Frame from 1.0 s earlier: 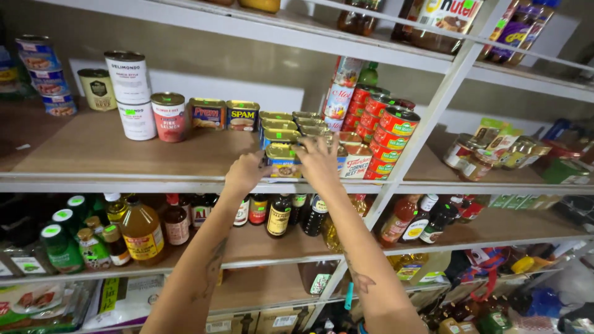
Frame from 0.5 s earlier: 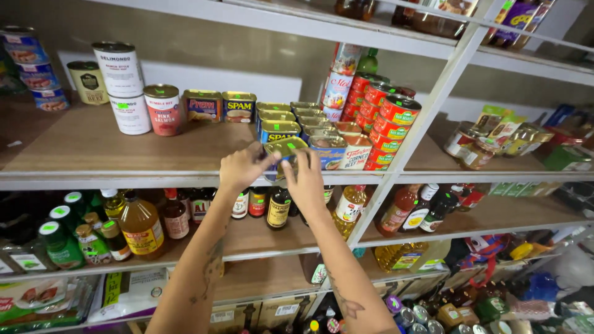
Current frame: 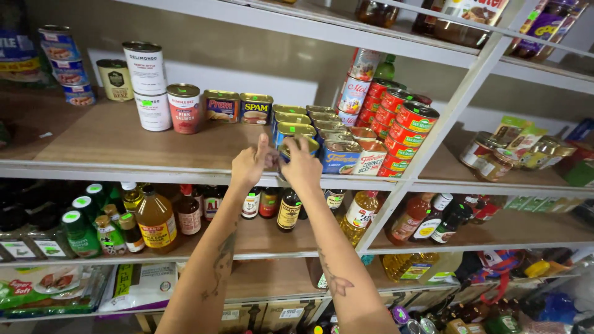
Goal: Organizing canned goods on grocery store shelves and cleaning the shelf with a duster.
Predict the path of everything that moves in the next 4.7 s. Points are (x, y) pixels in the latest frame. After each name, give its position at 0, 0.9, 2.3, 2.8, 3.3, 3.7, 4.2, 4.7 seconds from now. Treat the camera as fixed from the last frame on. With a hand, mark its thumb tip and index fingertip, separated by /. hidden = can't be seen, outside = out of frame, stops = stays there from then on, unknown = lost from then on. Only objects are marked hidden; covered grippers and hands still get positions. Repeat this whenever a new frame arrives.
blue SPAM Lite can: (298, 152) (279, 150) (295, 160) (295, 156) (297, 158) stops
left hand: (264, 137)/(273, 158) (284, 166)/(271, 136) (283, 169)/(273, 159) (267, 131)/(265, 138) (277, 128)/(271, 130) (278, 131)/(272, 133) (279, 127)/(271, 130) (279, 121)/(270, 120)
right hand: (278, 161)/(286, 141) (283, 164)/(278, 134) (312, 158)/(307, 152) (289, 178)/(293, 158) (289, 178)/(298, 153) (290, 178)/(300, 153) (291, 178)/(301, 153) (284, 179)/(296, 152)

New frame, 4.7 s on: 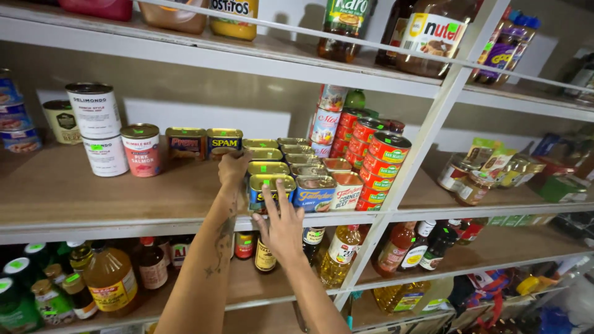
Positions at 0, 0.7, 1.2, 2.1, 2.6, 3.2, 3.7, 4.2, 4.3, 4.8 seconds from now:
dark blue classic SPAM can: (225, 144) (225, 144) (225, 144) (225, 144) (225, 144) (218, 143) (225, 143) (235, 142) (235, 141) (239, 140)
left hand: (251, 153)/(242, 152) (239, 142)/(238, 158) (233, 142)/(245, 150) (231, 141)/(238, 156) (235, 142)/(235, 151) (239, 146)/(237, 151) stops
right hand: (255, 215)/(266, 187) (283, 147)/(274, 137) (253, 133)/(260, 139) (254, 137)/(261, 142) (253, 137)/(260, 144) (224, 127)/(227, 135) (234, 125)/(249, 126) (243, 128)/(258, 133) (243, 128)/(254, 128) (246, 123)/(252, 144)

